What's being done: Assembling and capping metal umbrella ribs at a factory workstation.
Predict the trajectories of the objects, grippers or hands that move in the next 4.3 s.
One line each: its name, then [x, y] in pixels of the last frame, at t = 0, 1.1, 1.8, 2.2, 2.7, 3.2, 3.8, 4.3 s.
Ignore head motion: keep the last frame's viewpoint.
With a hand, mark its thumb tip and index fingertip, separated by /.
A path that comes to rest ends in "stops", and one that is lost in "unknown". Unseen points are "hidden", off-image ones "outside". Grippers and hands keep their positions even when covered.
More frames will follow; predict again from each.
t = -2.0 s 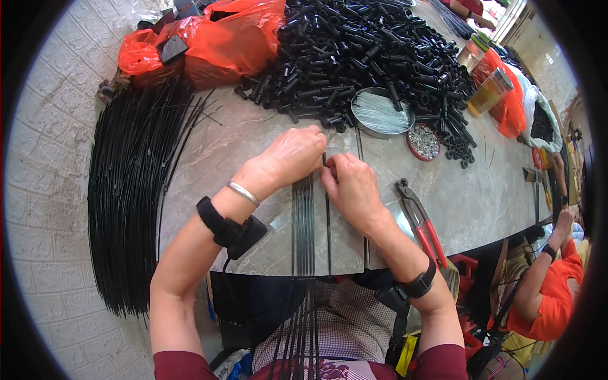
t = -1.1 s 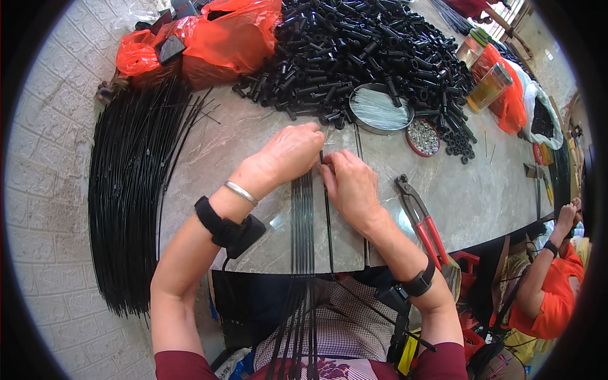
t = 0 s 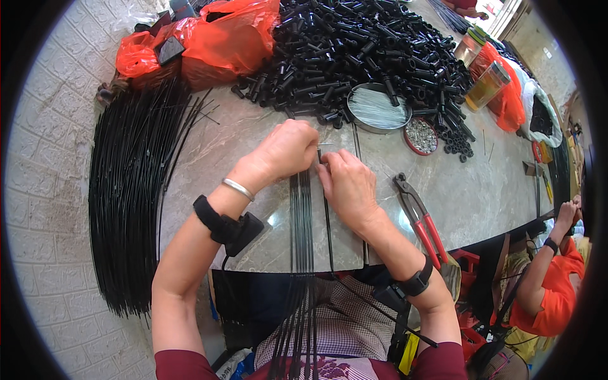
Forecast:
bundle of black umbrella ribs: [302, 263] [302, 262] [304, 261] [305, 262] [309, 259] stops
single black umbrella rib: hidden [321, 256] [352, 260] [350, 261] [353, 256] [359, 256] [339, 256] [341, 255]
left hand: [310, 147]/[309, 145] [310, 146]/[310, 143] [311, 146]/[310, 141] [311, 147]/[309, 144] [313, 146]/[311, 143] [314, 147]/[316, 145] [309, 142]/[311, 140] [276, 167]/[272, 158]

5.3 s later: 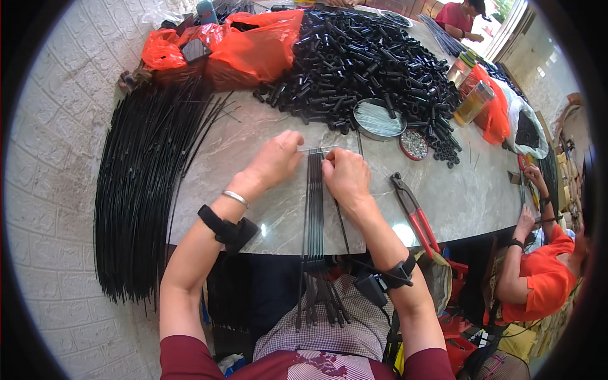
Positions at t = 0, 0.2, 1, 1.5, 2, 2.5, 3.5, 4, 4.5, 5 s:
bundle of black umbrella ribs: [314, 247] [315, 247] [313, 248] [315, 251] [317, 254] [318, 239] [324, 242] [332, 240] [334, 238] [335, 247]
single black umbrella rib: [347, 245] [347, 245] [343, 245] [345, 247] [344, 249] [329, 229] hidden hidden hidden hidden
left hand: [299, 154]/[297, 147] [289, 158]/[287, 148] [301, 155]/[297, 151] [282, 232]/[302, 191] [305, 268]/[311, 233] [308, 254]/[306, 242] [356, 276]/[369, 260] [350, 285]/[369, 266] [328, 282]/[339, 273] [343, 297]/[351, 294]
right hand: [326, 161]/[330, 162] [326, 160]/[329, 161] [324, 161]/[328, 163] [360, 186]/[354, 178] [355, 262]/[357, 245] [335, 256]/[334, 246] [325, 267]/[324, 254] [321, 265]/[309, 251] [304, 275]/[307, 266] [380, 123]/[379, 120]

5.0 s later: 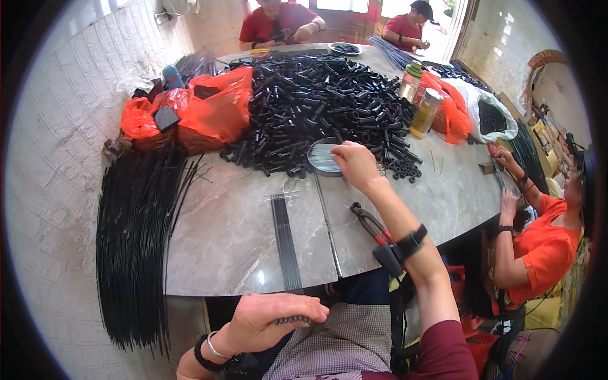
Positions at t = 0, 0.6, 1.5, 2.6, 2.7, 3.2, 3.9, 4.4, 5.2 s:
bundle of black umbrella ribs: [291, 275] [285, 276] [281, 276] [281, 278] [281, 278] [283, 276] [281, 287] [281, 259] [361, 355]
thin silver wire pin: hidden hidden [327, 293] [320, 296] [320, 296] [316, 301] [292, 316] [273, 326] outside
left hand: [309, 317]/[315, 314] [314, 312]/[323, 302] [308, 291]/[321, 281] [310, 295]/[322, 279] [310, 295]/[322, 279] [312, 298]/[322, 278] [318, 304]/[326, 283] [317, 290]/[323, 274] [352, 341]/[364, 327]
right hand: [334, 158]/[333, 155] [335, 154]/[334, 154] [357, 292]/[343, 292] [344, 298]/[336, 294] [344, 298]/[336, 294] [335, 303]/[334, 297] [310, 320]/[298, 311] [297, 320]/[280, 296] [323, 319]/[304, 288]

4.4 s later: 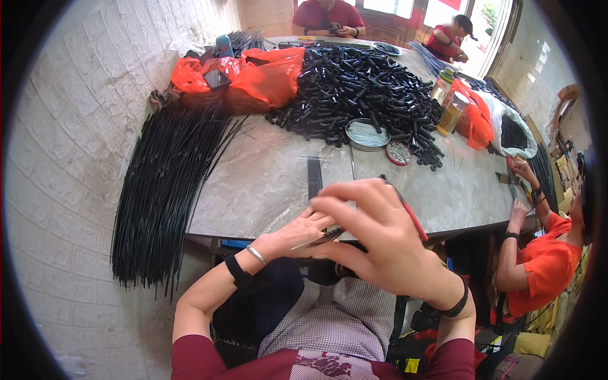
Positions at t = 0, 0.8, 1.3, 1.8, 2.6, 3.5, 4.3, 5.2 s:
bundle of black umbrella ribs: [317, 199] [370, 312] [411, 302] [390, 313] [298, 284] [339, 240] [337, 244] [335, 277]
thin silver wire pin: [309, 242] outside hidden hidden hidden hidden hidden hidden
left hand: [337, 248]/[345, 235] [363, 299]/[378, 283] [319, 248]/[352, 244] [283, 243]/[297, 245] [288, 220]/[291, 226] [349, 220]/[347, 202] [351, 228]/[359, 234] [344, 234]/[352, 242]
right hand: [329, 244]/[323, 207] [339, 275]/[328, 239] [358, 293]/[354, 264] [356, 329]/[350, 293] [293, 300]/[295, 275] [326, 278]/[320, 283] [330, 285]/[321, 291] [370, 244]/[361, 232]

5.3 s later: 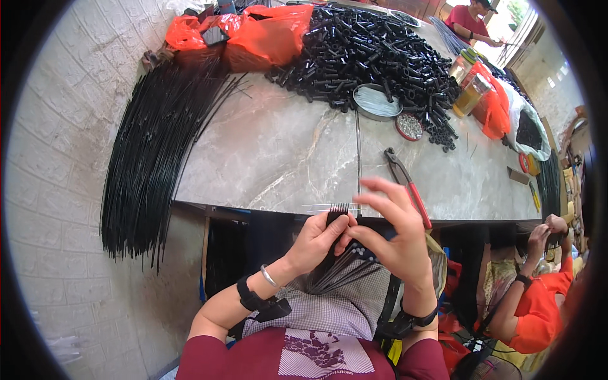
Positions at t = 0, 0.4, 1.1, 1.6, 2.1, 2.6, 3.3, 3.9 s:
left hand: [343, 215]/[352, 226] [349, 227]/[356, 237] [339, 228]/[346, 240] [343, 229]/[349, 234] [329, 236]/[324, 235] [325, 236]/[325, 232] [320, 233]/[323, 231] [323, 124]/[317, 116]
right hand: [363, 216]/[365, 191] [362, 219]/[360, 213] [367, 229]/[362, 213] [320, 261]/[316, 255] [323, 255]/[317, 252] [322, 255]/[316, 251] [321, 250]/[313, 247] [326, 248]/[321, 248]

